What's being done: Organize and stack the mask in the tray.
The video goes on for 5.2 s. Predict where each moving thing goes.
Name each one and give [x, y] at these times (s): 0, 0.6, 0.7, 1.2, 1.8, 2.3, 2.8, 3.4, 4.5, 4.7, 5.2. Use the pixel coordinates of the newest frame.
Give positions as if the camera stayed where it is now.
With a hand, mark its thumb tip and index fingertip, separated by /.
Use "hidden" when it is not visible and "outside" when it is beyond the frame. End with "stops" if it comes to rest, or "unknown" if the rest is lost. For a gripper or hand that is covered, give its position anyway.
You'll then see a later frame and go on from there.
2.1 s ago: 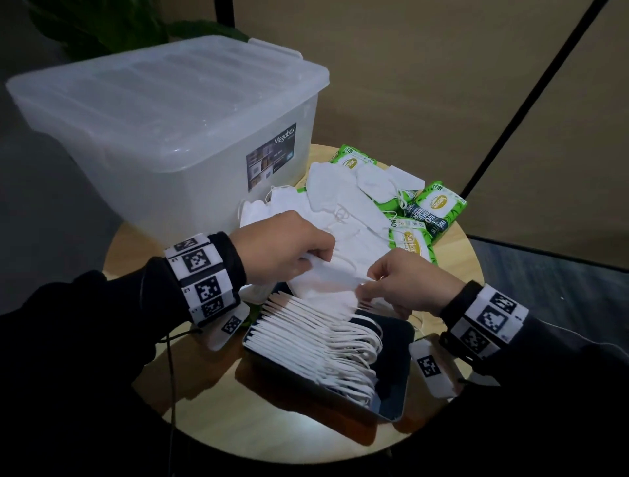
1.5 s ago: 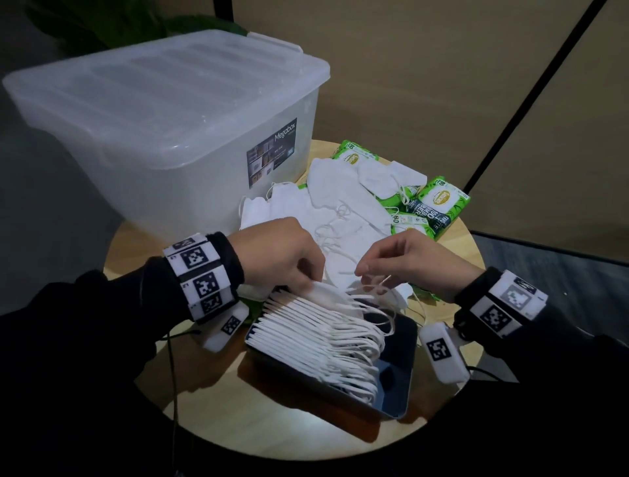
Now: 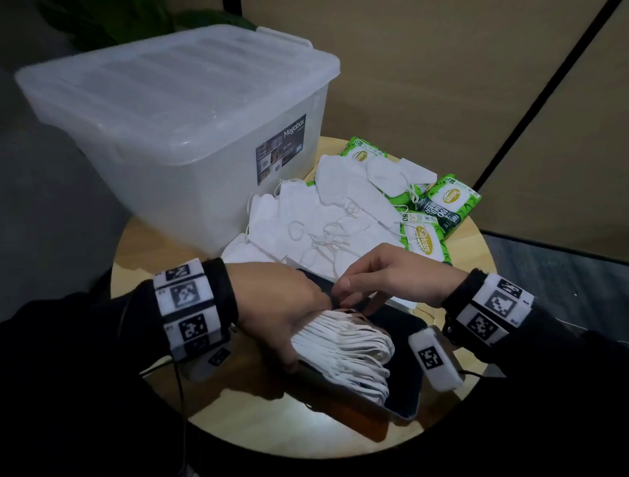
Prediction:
white folded face mask: [386, 176] [386, 176] [386, 176] [386, 176] [386, 176] [386, 176] [390, 177] [323, 146] [287, 215] [282, 205] [299, 172]
white folded face mask: [417, 172] [417, 172] [417, 172] [417, 172] [417, 172] [417, 172] [414, 168] [358, 197] [380, 225] [394, 203] [402, 188]
stack of white masks: [334, 349] [336, 316] [333, 324] [333, 319] [324, 323] stops
left hand: [300, 369]/[319, 321] [306, 333]/[341, 264] [315, 341]/[349, 252] [307, 323]/[327, 236] [338, 243]/[340, 225] [379, 189]/[380, 164] [382, 188]/[384, 172] [308, 154]/[299, 114] [274, 213]/[296, 210] [274, 182]/[299, 173] [283, 158]/[309, 142]
right hand: [343, 283]/[336, 297] [351, 253]/[344, 261] [355, 243]/[349, 251] [366, 233]/[360, 242] [417, 196]/[411, 199] [428, 169]/[427, 161] [418, 183]/[414, 169] [372, 207]/[369, 198] [363, 215]/[375, 214] [387, 189]/[388, 189] [430, 188]/[432, 187]

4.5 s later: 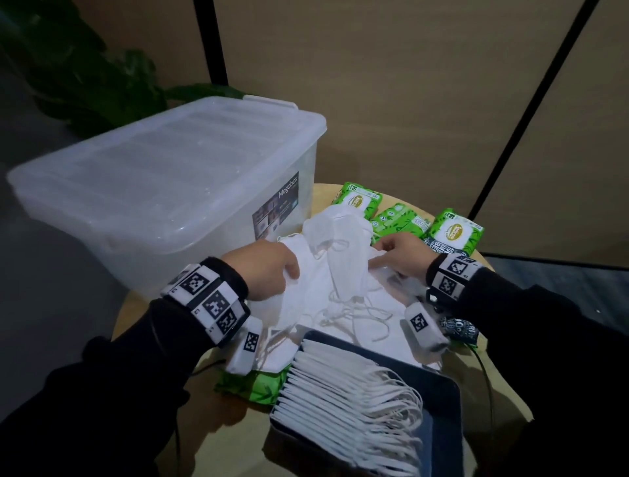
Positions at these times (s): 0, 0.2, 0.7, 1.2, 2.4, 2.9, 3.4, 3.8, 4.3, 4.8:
white folded face mask: [290, 278] [284, 271] [298, 238] [314, 243] [311, 252] [331, 251] [310, 243] [352, 259] [341, 263] [339, 268]
white folded face mask: [388, 275] [399, 252] [405, 236] [400, 248] [396, 250] [385, 265] [315, 250] [352, 261] [343, 267] [342, 272]
left hand: [277, 279]/[299, 273] [274, 249]/[299, 236] [281, 227]/[306, 207] [295, 246]/[321, 197] [308, 230]/[311, 208] [328, 215]/[349, 249] [292, 222]/[294, 202] [338, 249]/[346, 240] [316, 257]/[312, 244] [312, 238]/[327, 229]
right hand: [369, 266]/[381, 264] [390, 237]/[391, 237] [434, 232]/[435, 231] [415, 240]/[425, 242] [416, 241]/[433, 224] [413, 247]/[415, 229] [393, 272]/[387, 276] [363, 271]/[364, 248] [411, 236]/[434, 254] [373, 285]/[399, 294]

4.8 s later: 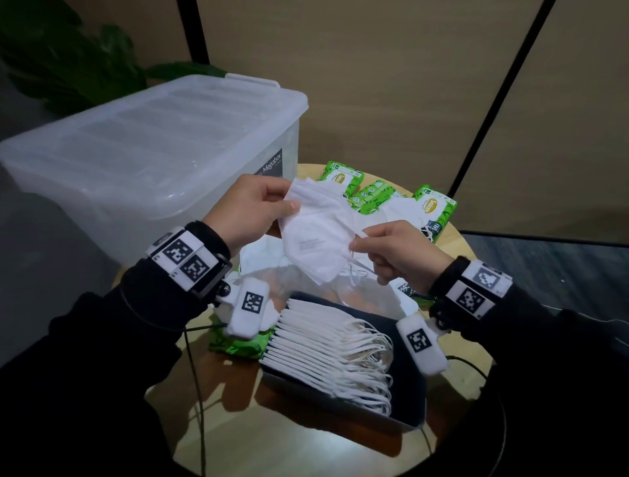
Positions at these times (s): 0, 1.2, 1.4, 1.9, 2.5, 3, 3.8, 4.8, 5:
white folded face mask: [319, 232] [331, 239] [331, 242] [322, 257] [337, 308] [332, 314] hidden hidden hidden
white folded face mask: [321, 234] [331, 241] [332, 244] [322, 259] [337, 309] [332, 316] hidden hidden hidden
white folded face mask: hidden hidden hidden hidden hidden hidden hidden [293, 210] [327, 207]
left hand: [294, 206]/[308, 197] [307, 212]/[308, 210] [308, 213]/[326, 196] [298, 235]/[286, 238] [307, 295]/[304, 295] [310, 290]/[313, 292] [287, 255]/[294, 256] [280, 202]/[283, 203] [305, 206]/[324, 207]
right hand: [350, 248]/[373, 253] [353, 257]/[367, 248] [355, 254]/[371, 247] [378, 239]/[398, 235] [391, 324]/[385, 310] [382, 295]/[380, 300] [353, 275]/[353, 276] [329, 282]/[322, 276] [341, 222]/[323, 224]

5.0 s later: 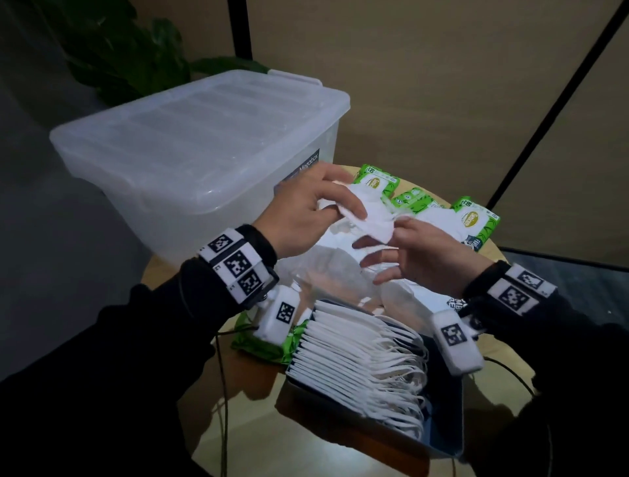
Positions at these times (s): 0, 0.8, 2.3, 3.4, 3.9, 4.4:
white folded face mask: [367, 214] [509, 186] [524, 199] [358, 208] [359, 218] [357, 212]
white folded face mask: [440, 220] [440, 220] [446, 219] [360, 207] [359, 218] [358, 213]
left hand: [342, 212]/[363, 214] [382, 241]/[390, 203] [423, 229]/[421, 208] [338, 215]/[328, 209] [340, 228]/[330, 214] [335, 222]/[333, 193]
right hand: [382, 233]/[358, 232] [510, 218]/[520, 196] [540, 215]/[534, 211] [399, 229]/[403, 234] [381, 255]/[394, 268] [395, 235]/[402, 241]

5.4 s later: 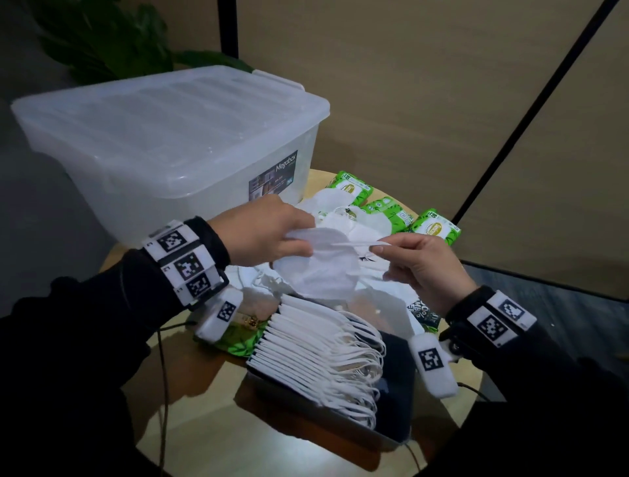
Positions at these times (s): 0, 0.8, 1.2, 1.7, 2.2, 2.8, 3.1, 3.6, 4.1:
white folded face mask: [319, 263] [320, 288] [340, 310] [338, 306] [341, 307] [334, 325] [332, 322] [332, 315] [316, 316]
white folded face mask: [319, 261] [320, 286] [340, 308] [338, 304] [341, 305] [334, 323] [332, 320] [332, 313] [316, 314]
left hand: [314, 246]/[286, 241] [306, 281]/[297, 272] [324, 311]/[335, 298] [320, 285]/[327, 286] [338, 293]/[335, 287] [321, 314]/[322, 314] [322, 312]/[320, 309] [322, 304]/[319, 295] [306, 304]/[309, 290]
right hand: [375, 250]/[376, 250] [368, 324]/[368, 325] [375, 292]/[354, 267] [374, 321]/[396, 325] [350, 323]/[374, 321] [369, 331]/[375, 335] [364, 315]/[359, 308] [351, 312]/[372, 322] [346, 328]/[350, 327]

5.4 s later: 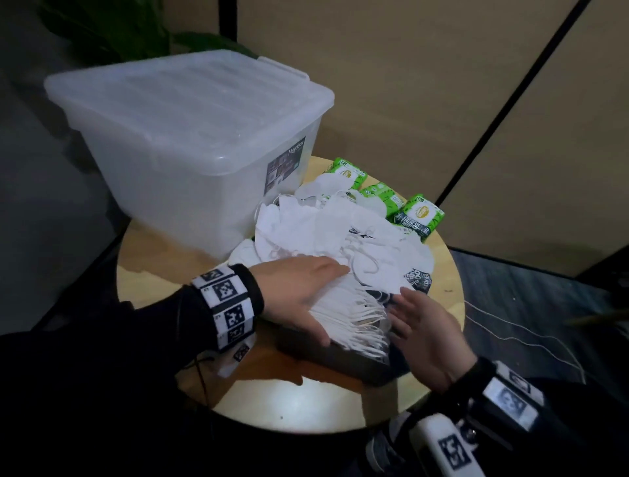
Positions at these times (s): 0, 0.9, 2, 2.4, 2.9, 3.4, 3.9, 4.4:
stack of white masks: [339, 315] [340, 310] [333, 305] [331, 305] [335, 308] [336, 305] [340, 313] [343, 313]
dark blue tray: [344, 337] [341, 336] [336, 331] [337, 332] [341, 335] [343, 333] [347, 338] [359, 335]
left hand: [328, 341]/[346, 268] [336, 352]/[342, 260] [331, 293]/[313, 227] [295, 249]/[304, 256] [310, 257]/[319, 271] [298, 255]/[313, 267] [314, 268]/[319, 274] [301, 245]/[312, 252]
right hand: [397, 292]/[383, 298] [376, 277]/[340, 292] [383, 277]/[342, 291] [383, 277]/[341, 289] [390, 279]/[348, 286] [394, 279]/[360, 293] [395, 280]/[352, 296] [423, 269]/[401, 290]

